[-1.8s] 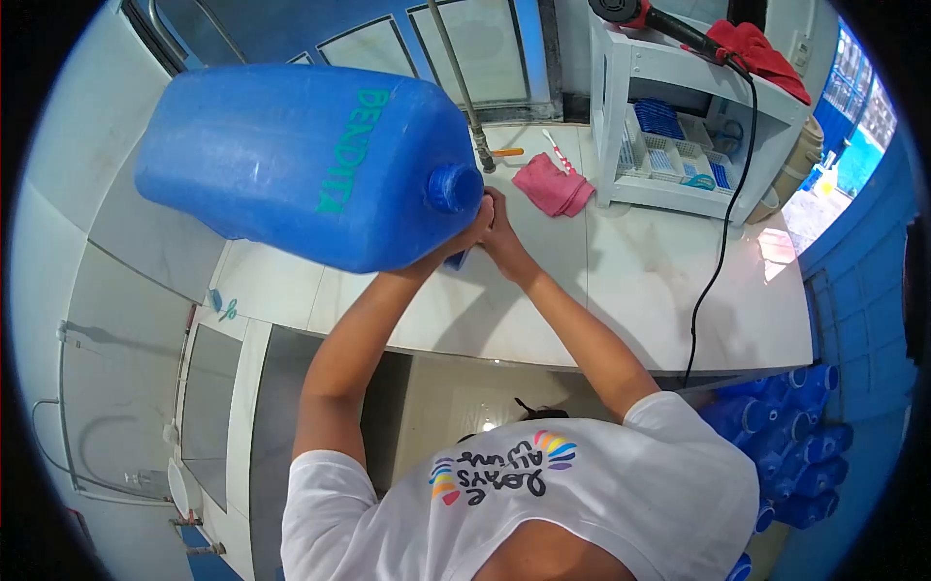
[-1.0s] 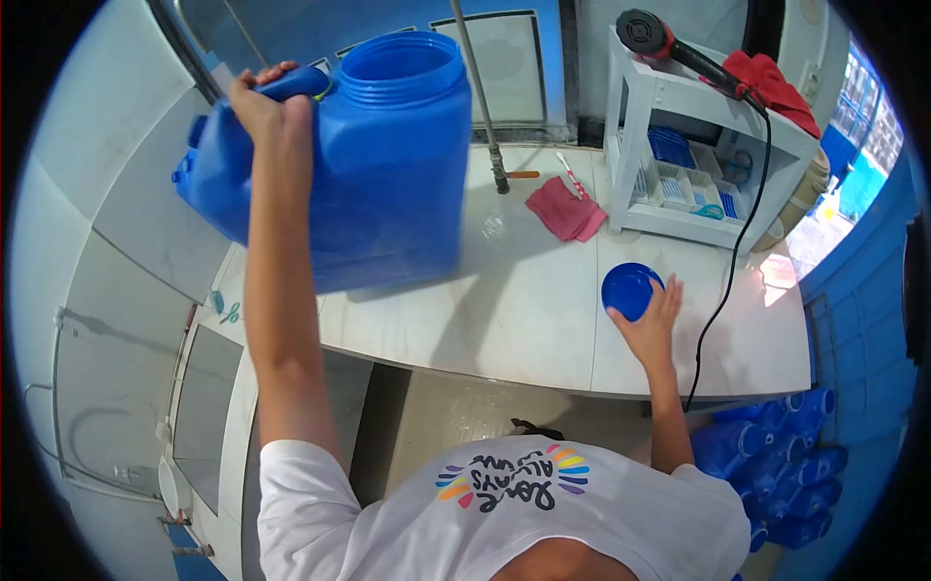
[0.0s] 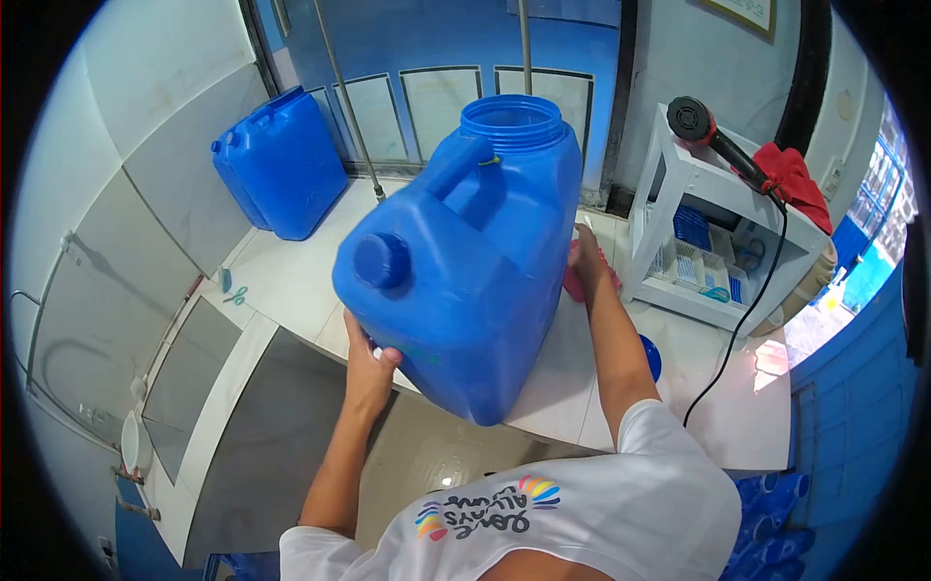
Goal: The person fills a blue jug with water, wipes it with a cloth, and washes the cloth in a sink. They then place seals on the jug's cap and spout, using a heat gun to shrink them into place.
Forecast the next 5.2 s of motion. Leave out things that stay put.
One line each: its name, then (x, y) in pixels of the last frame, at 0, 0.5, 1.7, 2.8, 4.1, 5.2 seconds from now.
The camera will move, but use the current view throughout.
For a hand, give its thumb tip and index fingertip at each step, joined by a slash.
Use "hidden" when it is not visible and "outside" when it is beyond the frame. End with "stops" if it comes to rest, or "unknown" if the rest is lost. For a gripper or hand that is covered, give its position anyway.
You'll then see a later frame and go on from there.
large blue water jug with green lettering: (465, 261) (489, 285) (497, 305) stops
clear printed shrink seal: hidden hidden hidden (699, 434) (413, 395) (496, 315)
left hand: (396, 353)/(365, 290) (477, 394)/(398, 336) (651, 415)/(649, 410) (697, 450)/(685, 440) (408, 403)/(398, 386) (514, 326)/(464, 272)
right hand: (576, 222)/(564, 227) (559, 205)/(546, 207) (719, 275)/(715, 269) (698, 454)/(724, 376) (468, 356)/(467, 289) (720, 141)/(718, 129)

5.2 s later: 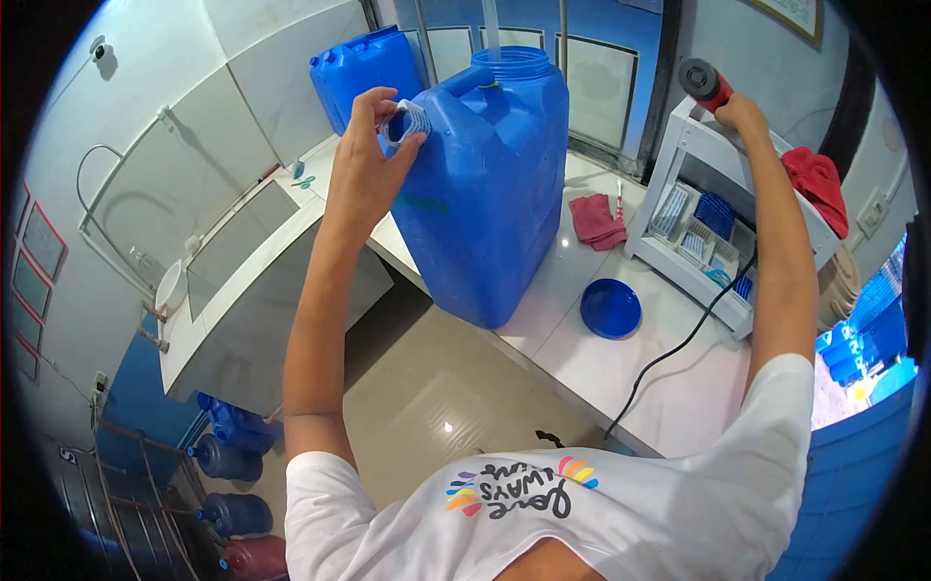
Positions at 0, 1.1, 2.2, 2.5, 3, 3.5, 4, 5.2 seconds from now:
large blue water jug with green lettering: (484, 189) (484, 189) (484, 189) (484, 189) (491, 186) (474, 180) (459, 158) (496, 141)
red and black heat gun: (716, 92) (635, 175) (644, 190) (786, 140) (756, 125) (749, 132) stops
left hand: (422, 135)/(394, 96) (424, 145)/(353, 123) (387, 166)/(339, 132) (408, 111)/(375, 110) (428, 113)/(407, 112) (505, 278)/(453, 270) (382, 200)/(374, 195) (485, 234)/(486, 224)
right hand: (727, 113)/(732, 106) (640, 268)/(622, 213) (656, 289)/(632, 243) (776, 195)/(762, 180) (764, 144)/(764, 131) (692, 77)/(667, 64) (566, 155)/(557, 156) (700, 243)/(707, 234)

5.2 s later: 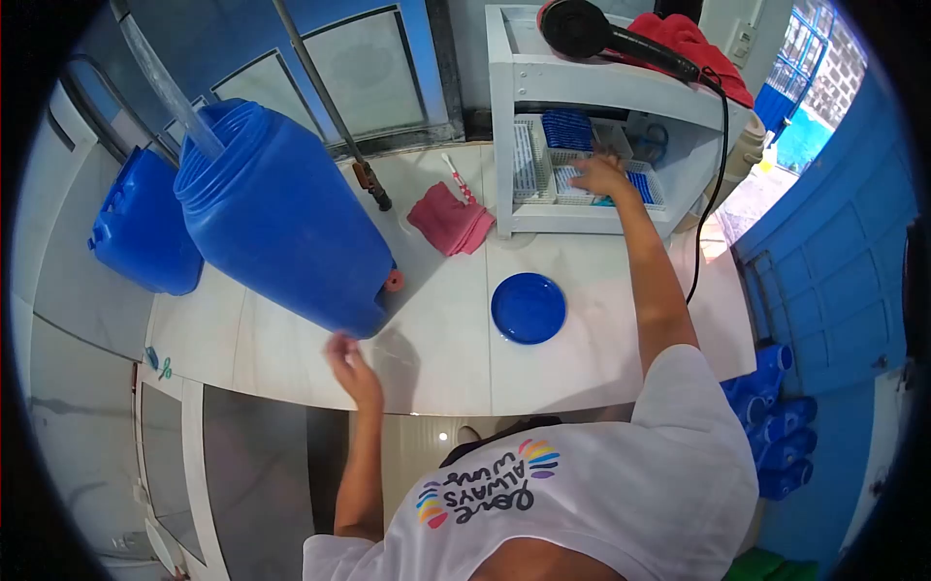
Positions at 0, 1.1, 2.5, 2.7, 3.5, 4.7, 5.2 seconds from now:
red and black heat gun: (604, 36) (604, 36) outside (739, 12) (498, 299) (500, 286) outside
clear printed shrink seal: hidden (462, 299) (394, 283) stops
left hand: (352, 343)/(346, 330) (445, 306)/(447, 312) (413, 293)/(413, 286) (421, 302)/(415, 293) (379, 300)/(387, 281) (380, 306)/(387, 289) (477, 245)/(464, 232)
right hand: (577, 179)/(577, 163) (477, 281)/(469, 286) (632, 35)/(643, 30) (732, 44)/(720, 50) (510, 344)/(501, 338) (513, 332)/(504, 325) (695, 47)/(693, 35)

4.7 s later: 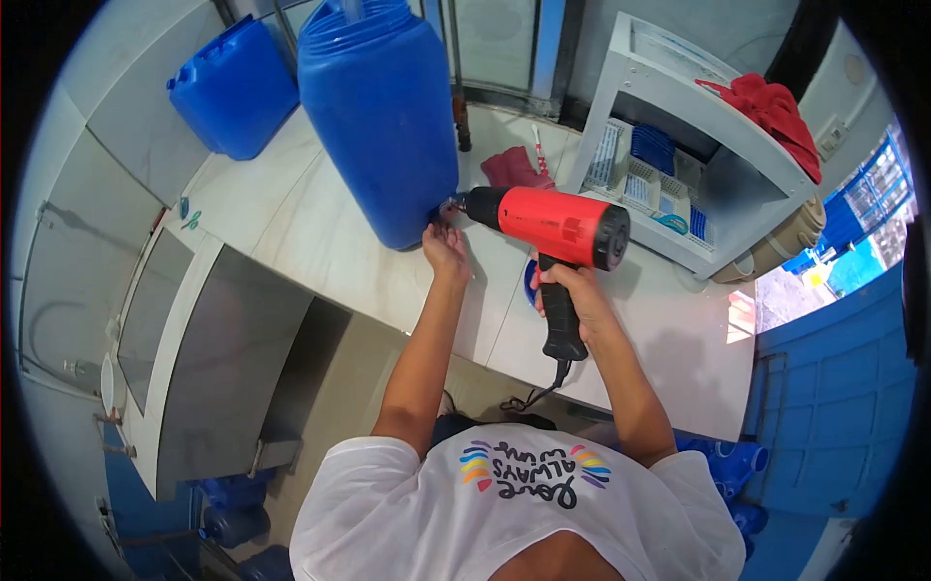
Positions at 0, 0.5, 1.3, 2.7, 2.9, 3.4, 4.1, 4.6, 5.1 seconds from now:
large blue water jug with green lettering: (378, 123) (378, 123) (378, 123) (378, 123) (378, 123) (378, 123) (378, 123) (396, 103) (399, 107)
red and black heat gun: (553, 229) (780, 58) (737, 88) stops
pink cloth: (515, 168) (524, 176) (526, 195) (230, 406) (264, 400) (238, 359) (274, 278) (309, 116) (296, 59)
left hand: (429, 224)/(440, 213) (539, 204)/(532, 188) (494, 189)/(505, 176) (289, 405)/(281, 405) (323, 392)/(326, 393) (231, 371)/(217, 366) (251, 265)/(277, 248) (314, 102)/(306, 88) (296, 58)/(307, 37)
right hand: (549, 275)/(541, 269) (781, 99)/(784, 93) (568, 210)/(514, 212) (232, 418)/(246, 414) (258, 409)/(271, 403) (246, 311)/(241, 343) (265, 314)/(273, 289) (464, 91)/(456, 85) (475, 97)/(473, 92)

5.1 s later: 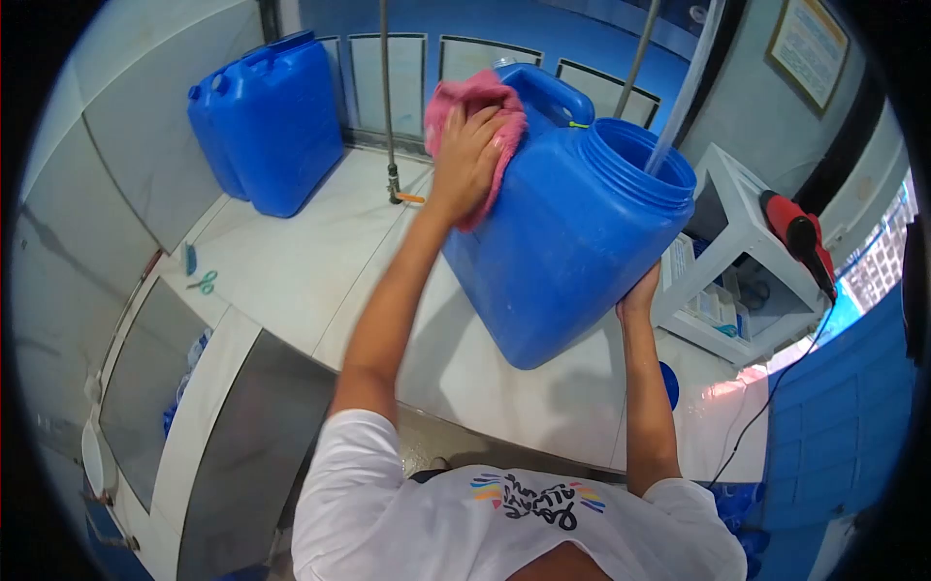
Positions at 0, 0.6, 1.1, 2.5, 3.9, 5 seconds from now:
large blue water jug with green lettering: (560, 225) (567, 215) (557, 211) (558, 204) (582, 226) (601, 228)
pink cloth: (474, 134) (474, 208) (463, 283) (627, 277) (649, 226) (604, 278)
left hand: (500, 140)/(508, 112) (512, 217)/(502, 175) (474, 274)/(459, 262) (675, 269)/(677, 235) (604, 301)/(532, 260) (616, 303)/(538, 258)
right hand: (660, 247)/(641, 232) (661, 247)/(645, 230) (657, 251)/(644, 237) (657, 249)/(632, 233) (653, 220)/(629, 193) (602, 241)/(570, 239)

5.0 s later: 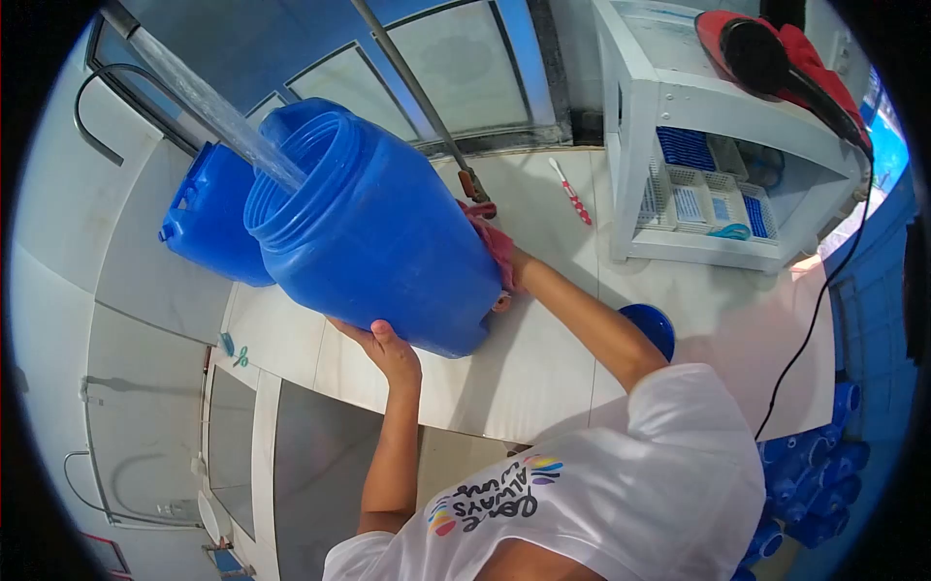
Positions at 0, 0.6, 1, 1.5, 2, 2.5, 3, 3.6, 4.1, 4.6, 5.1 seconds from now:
large blue water jug with green lettering: (375, 232) (369, 248) (355, 239) (353, 250) (344, 227) (441, 200) (457, 193) (370, 226) (330, 248) (336, 253) (327, 244)
pink cloth: (492, 244) (487, 289) (388, 306) (314, 279) (263, 201) (345, 237) (309, 228) (244, 214) (274, 191) (250, 245) (339, 309)
left hand: (378, 326)/(323, 300) (376, 324)/(325, 301) (402, 429)/(369, 395) (326, 297)/(308, 267) (242, 188)/(258, 164) (342, 205)/(371, 205) (331, 154)/(366, 150) (252, 220)/(258, 193) (291, 171)/(312, 157) (248, 231)/(249, 196) (345, 297)/(328, 277)
right hand: (457, 210)/(438, 219) (486, 273)/(490, 256) (367, 354)/(347, 327) (451, 281)/(465, 223) (442, 267)/(469, 217) (552, 280)/(561, 256) (573, 290)/(572, 261) (473, 262)/(480, 222) (421, 276)/(461, 219) (440, 278)/(478, 220) (410, 276)/(440, 219)

